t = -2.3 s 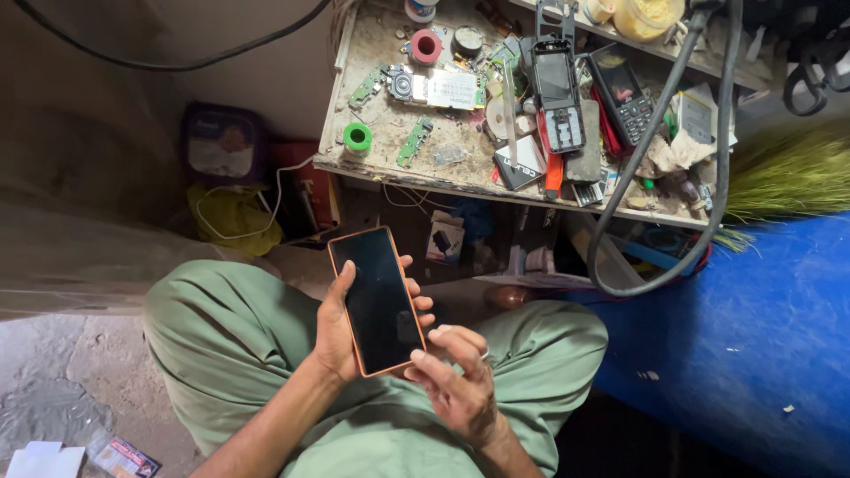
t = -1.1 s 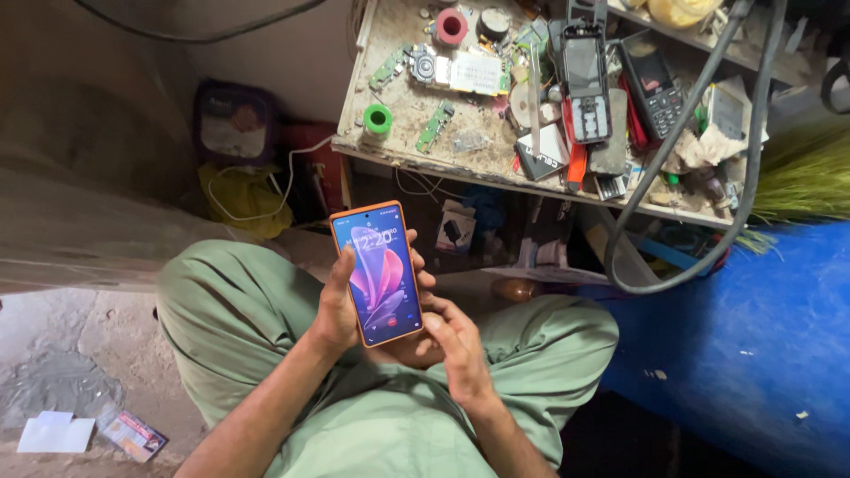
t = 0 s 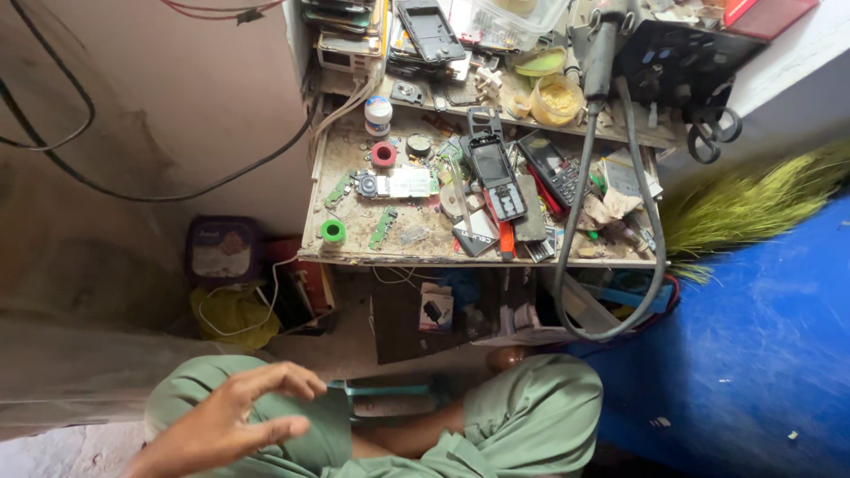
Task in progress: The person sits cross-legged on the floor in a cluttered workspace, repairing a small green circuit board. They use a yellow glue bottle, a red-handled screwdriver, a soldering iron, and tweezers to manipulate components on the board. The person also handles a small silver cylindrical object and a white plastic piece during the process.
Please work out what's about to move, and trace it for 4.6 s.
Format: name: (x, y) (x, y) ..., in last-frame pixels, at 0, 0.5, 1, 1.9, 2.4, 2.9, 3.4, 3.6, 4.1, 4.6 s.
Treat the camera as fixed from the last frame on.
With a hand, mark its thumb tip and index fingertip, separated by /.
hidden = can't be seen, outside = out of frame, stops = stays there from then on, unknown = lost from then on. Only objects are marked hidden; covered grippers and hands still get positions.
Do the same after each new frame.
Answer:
small green circuit board: (382, 228) (382, 228) (382, 228) (382, 228) (382, 228) (382, 228) (385, 221) (392, 227) (390, 297) (389, 303)
yellow needle-tip bottle: hidden hidden hidden hidden hidden (620, 249) (583, 308) (573, 313) (489, 322) (478, 314)
left hand: (307, 428)/(312, 400) (342, 349)/(344, 328) (383, 234)/(363, 239) (374, 249)/(366, 222) (365, 236)/(355, 242) (356, 235)/(356, 239) (373, 235)/(353, 234) (382, 241)/(370, 245) (379, 311)/(371, 299) (379, 322)/(364, 310)

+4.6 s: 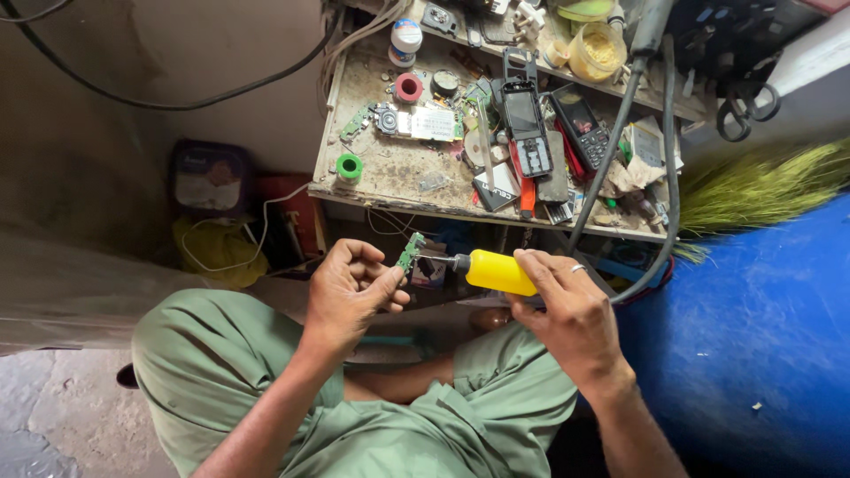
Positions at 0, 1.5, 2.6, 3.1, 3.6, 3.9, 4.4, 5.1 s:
small green circuit board: (409, 254) (405, 253) hidden hidden (391, 275) (386, 270) (387, 267) (394, 268)
yellow needle-tip bottle: (502, 272) (496, 258) outside hidden hidden hidden hidden hidden
black and red phone housing: (525, 117) (525, 117) (525, 117) (525, 117) (525, 117) (525, 117) (525, 117) (555, 112)
right hand: (518, 302)/(520, 250) (519, 280)/(514, 233) outside unknown

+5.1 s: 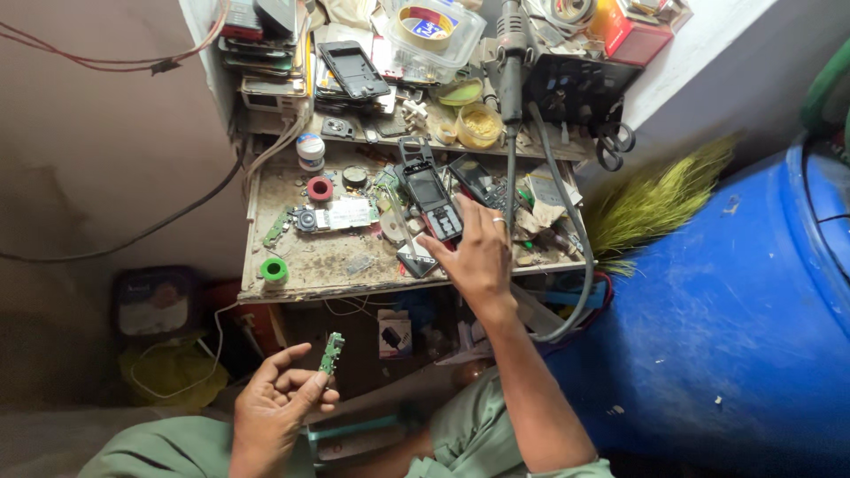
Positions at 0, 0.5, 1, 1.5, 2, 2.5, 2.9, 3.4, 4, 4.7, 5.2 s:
black and red phone housing: (430, 193) (453, 176) (406, 203) (393, 206) (399, 220) stops
red and white toothbrush: hidden hidden hidden hidden hidden hidden (430, 168) (457, 145) (403, 470) (392, 374) (395, 370)
left hand: (319, 379)/(307, 347) (317, 377)/(305, 346) (318, 377)/(306, 347) (319, 379)/(306, 347) (319, 381)/(306, 350) (318, 382)/(307, 350) (319, 381)/(307, 350) (321, 383)/(308, 353) (328, 380)/(312, 364) (331, 389)/(306, 369) (325, 387)/(300, 363)
right hand: (423, 239)/(460, 197) (457, 205)/(484, 175) (414, 239)/(442, 200) (405, 220)/(428, 198) (410, 189)/(417, 182) (405, 172)/(410, 165) (423, 108)/(430, 107) (492, 75)/(494, 74) (395, 451)/(379, 437) (385, 381)/(363, 355) (390, 381)/(362, 354)

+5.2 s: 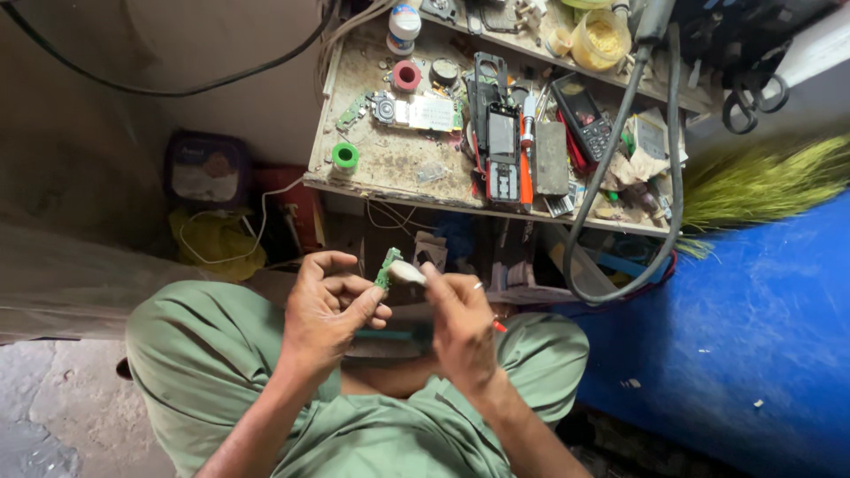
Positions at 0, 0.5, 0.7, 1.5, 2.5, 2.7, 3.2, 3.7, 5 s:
small green circuit board: (386, 270) (388, 271) (388, 271) (387, 265) (382, 267) (386, 267) (387, 270) (394, 273) (400, 284)
red and white toothbrush: (450, 297) (439, 310) (438, 310) (443, 300) (455, 291) (441, 297) (464, 282) (430, 294) (433, 299)
left hand: (373, 293)/(352, 263) (373, 295)/(352, 265) (372, 295)/(351, 265) (375, 293)/(378, 272) (373, 292)/(369, 267) (377, 293)/(369, 266) (379, 295)/(366, 265) (387, 302)/(372, 268) (391, 311)/(368, 270)
right hand: (440, 307)/(422, 272) (440, 302)/(422, 270) (437, 303)/(420, 271) (438, 297)/(424, 268) (439, 293)/(434, 266) (426, 298)/(417, 271) (450, 284)/(446, 259) (404, 286)/(399, 285) (405, 296)/(406, 294)

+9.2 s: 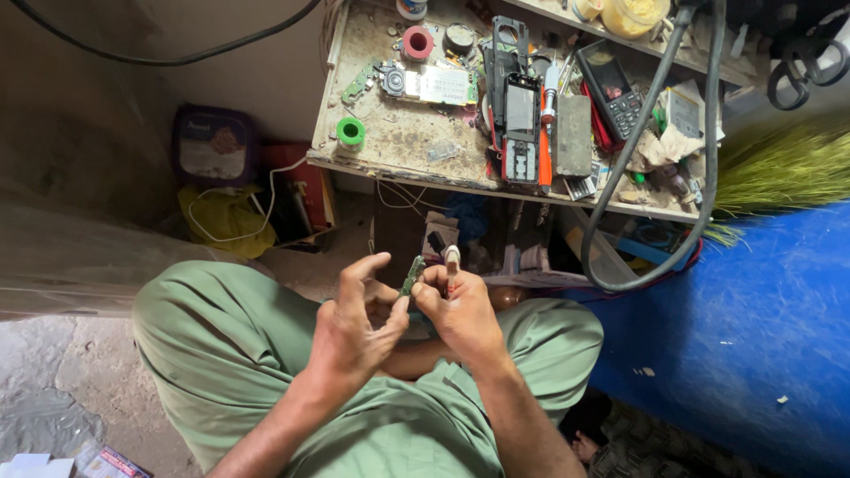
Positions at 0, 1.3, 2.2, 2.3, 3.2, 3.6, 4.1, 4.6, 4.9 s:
small green circuit board: (412, 276) (408, 275) (410, 277) (409, 276) (411, 277) (410, 280) (403, 273) (401, 160) (407, 133)
red and white toothbrush: (452, 287) (455, 290) (457, 290) (456, 290) (459, 292) (463, 296) (467, 290) (513, 299) (555, 300)
left hand: (404, 303)/(377, 254) (394, 300)/(370, 252) (398, 304)/(373, 255) (395, 301)/(371, 254) (396, 300)/(374, 257) (393, 300)/(377, 261) (390, 298)/(367, 258) (398, 190)/(388, 179) (413, 153)/(404, 136)
right hand: (414, 288)/(412, 293) (415, 289)/(413, 294) (415, 290)/(412, 295) (416, 290)/(413, 295) (418, 290)/(415, 295) (423, 293)/(420, 299) (430, 290)/(424, 292) (490, 278)/(482, 299) (536, 278)/(526, 290)

